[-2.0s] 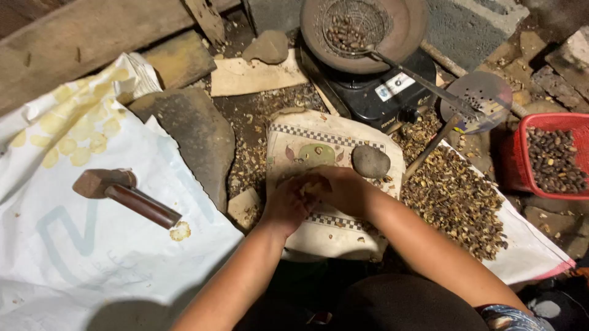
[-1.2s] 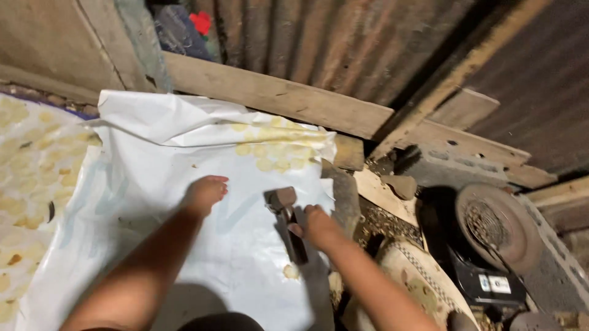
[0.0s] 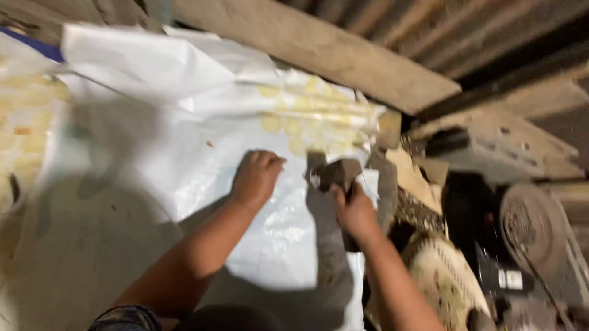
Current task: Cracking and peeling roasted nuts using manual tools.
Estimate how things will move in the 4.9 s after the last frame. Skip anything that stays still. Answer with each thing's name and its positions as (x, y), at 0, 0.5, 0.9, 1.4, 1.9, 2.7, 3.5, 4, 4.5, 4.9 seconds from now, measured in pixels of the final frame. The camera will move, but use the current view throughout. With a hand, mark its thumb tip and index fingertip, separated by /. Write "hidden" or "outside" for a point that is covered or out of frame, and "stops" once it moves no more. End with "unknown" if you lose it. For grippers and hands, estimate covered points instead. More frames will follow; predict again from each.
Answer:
metal hammer with brown handle: (342, 191) (361, 183) (329, 200) (328, 201) (333, 181) (370, 158) (304, 171) (322, 143) (294, 140) (322, 139)
left hand: (282, 178)/(283, 169) (303, 177)/(303, 173) (285, 178)/(287, 175) (275, 178)/(275, 170) (282, 175)/(282, 171) (279, 173)/(285, 160) (256, 173)/(256, 164) (264, 157)/(266, 152) (248, 163)/(254, 154) (263, 156)/(262, 138)
right hand: (334, 188)/(349, 183) (351, 183)/(357, 181) (319, 196)/(335, 189) (320, 199)/(344, 184) (324, 180)/(338, 180) (351, 160)/(353, 162) (295, 173)/(314, 166) (314, 145)/(326, 146) (288, 149)/(305, 147) (307, 147)/(312, 148)

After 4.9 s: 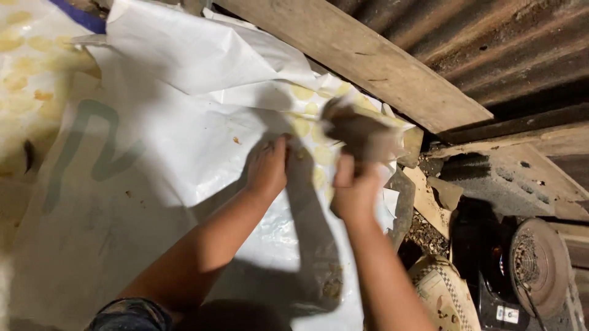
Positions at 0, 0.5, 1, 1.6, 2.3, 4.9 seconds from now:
metal hammer with brown handle: (359, 152) (322, 163) (310, 159) (355, 116) (288, 144) hidden
long-handled wire strainer: (526, 283) (526, 283) (526, 283) (526, 283) (526, 283) (540, 290)
left hand: (289, 158)/(290, 140) (277, 178)/(275, 165) (260, 178)/(263, 170) (277, 139)/(274, 138) (255, 164)/(253, 161) unknown
right hand: (341, 157)/(343, 158) (311, 166)/(329, 162) (303, 162)/(322, 159) (348, 119)/(354, 130) (283, 149)/(303, 142) outside

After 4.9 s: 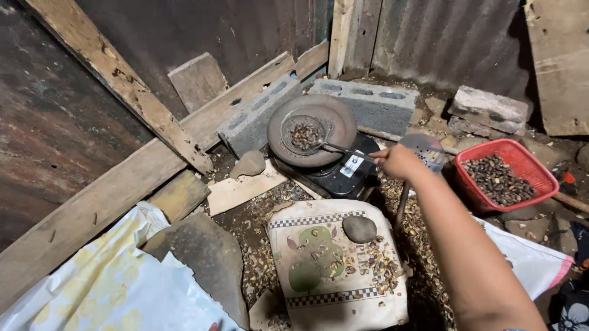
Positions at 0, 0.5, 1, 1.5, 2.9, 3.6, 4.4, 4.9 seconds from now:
round grey stone: (359, 228) (359, 228) (359, 228) (359, 228) (341, 249) (332, 243) (335, 240) (330, 234)
handful of roasted nuts: (305, 136) (302, 137) (299, 132) (292, 230) hidden hidden hidden hidden
right hand: (376, 160)/(372, 155) (309, 141)/(315, 139) (299, 134)/(301, 133) (289, 222)/(287, 225) (334, 254)/(329, 235) (327, 252)/(325, 232) (327, 251)/(324, 231) (320, 239)/(322, 223)

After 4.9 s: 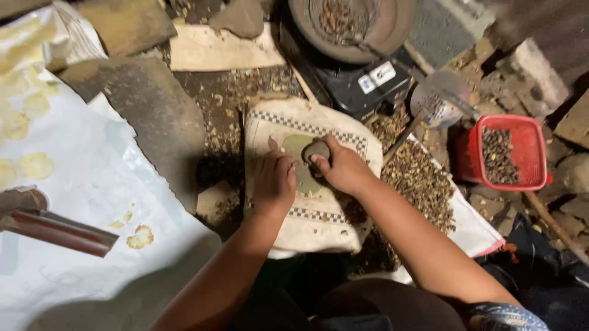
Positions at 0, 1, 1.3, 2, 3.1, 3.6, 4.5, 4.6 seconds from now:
round grey stone: (317, 153) (320, 155) (311, 157) (310, 151) (305, 156) (295, 154) (303, 151) (289, 156)
left hand: (294, 170)/(292, 159) (293, 175)/(291, 161) (293, 173)/(291, 164) (285, 172)/(281, 162) (283, 151)/(280, 136) (284, 165)/(281, 154) (258, 167)/(259, 161) (269, 172)/(266, 165)
right hand: (313, 158)/(321, 140) (316, 160)/(324, 140) (313, 170)/(317, 151) (309, 162)/(316, 139) (310, 173)/(302, 151) (301, 164)/(303, 138) (302, 167)/(306, 143) (291, 166)/(294, 144)

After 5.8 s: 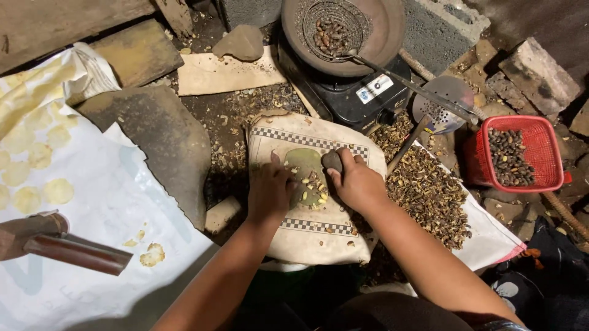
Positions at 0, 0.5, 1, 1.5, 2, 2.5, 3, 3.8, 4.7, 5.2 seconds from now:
round grey stone: (333, 162) (309, 157) (305, 153) (336, 161) (327, 159) (332, 156) (359, 164) stops
handful of roasted nuts: (310, 187) (310, 187) (310, 187) (310, 187) (310, 187) (310, 187) (310, 187) (310, 187) (310, 187) (308, 203)
left hand: (297, 182)/(293, 176) (270, 169)/(270, 163) (297, 188)/(289, 177) (313, 176)/(306, 160) (314, 198)/(291, 163) (310, 195)/(292, 169) (294, 230)/(293, 212) (310, 248)/(315, 229) (290, 216)/(297, 204) (287, 193)/(302, 186)
right hand: (330, 170)/(341, 153) (311, 170)/(315, 148) (303, 162)/(308, 144) (333, 169)/(341, 148) (323, 163)/(330, 142) (335, 175)/(332, 152) (315, 192)/(317, 185) (335, 189)/(334, 185) (316, 174)/(309, 169) (320, 202)/(304, 195)

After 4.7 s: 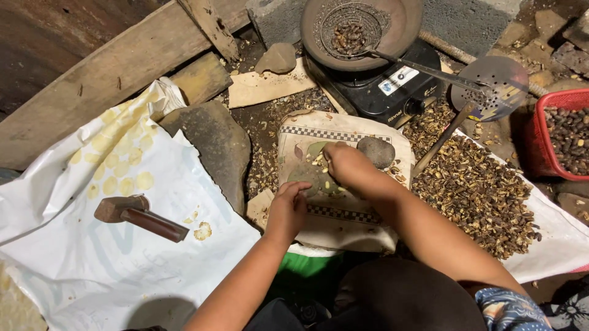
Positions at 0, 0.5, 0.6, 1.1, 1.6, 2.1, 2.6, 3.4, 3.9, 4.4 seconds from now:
handful of roasted nuts: (321, 168) (320, 185) (319, 185) (315, 199) hidden hidden hidden (292, 180) (314, 179) (326, 191)
left hand: (303, 197)/(310, 186) (302, 177)/(318, 172) (304, 178)/(322, 175) (324, 194)/(329, 192) (320, 210)/(322, 209) (315, 204)/(317, 200) (313, 194)/(322, 186) (301, 177)/(305, 171) (324, 176)/(323, 178) (324, 177)/(334, 176)
right hand: (332, 161)/(327, 158) (330, 184)/(317, 178) (328, 189)/(316, 179) (321, 184)/(328, 193) (325, 159)/(320, 154) (327, 171)/(327, 168) (348, 176)/(344, 176) (343, 184)/(340, 185) (351, 181)/(347, 179) (344, 178)/(337, 164)

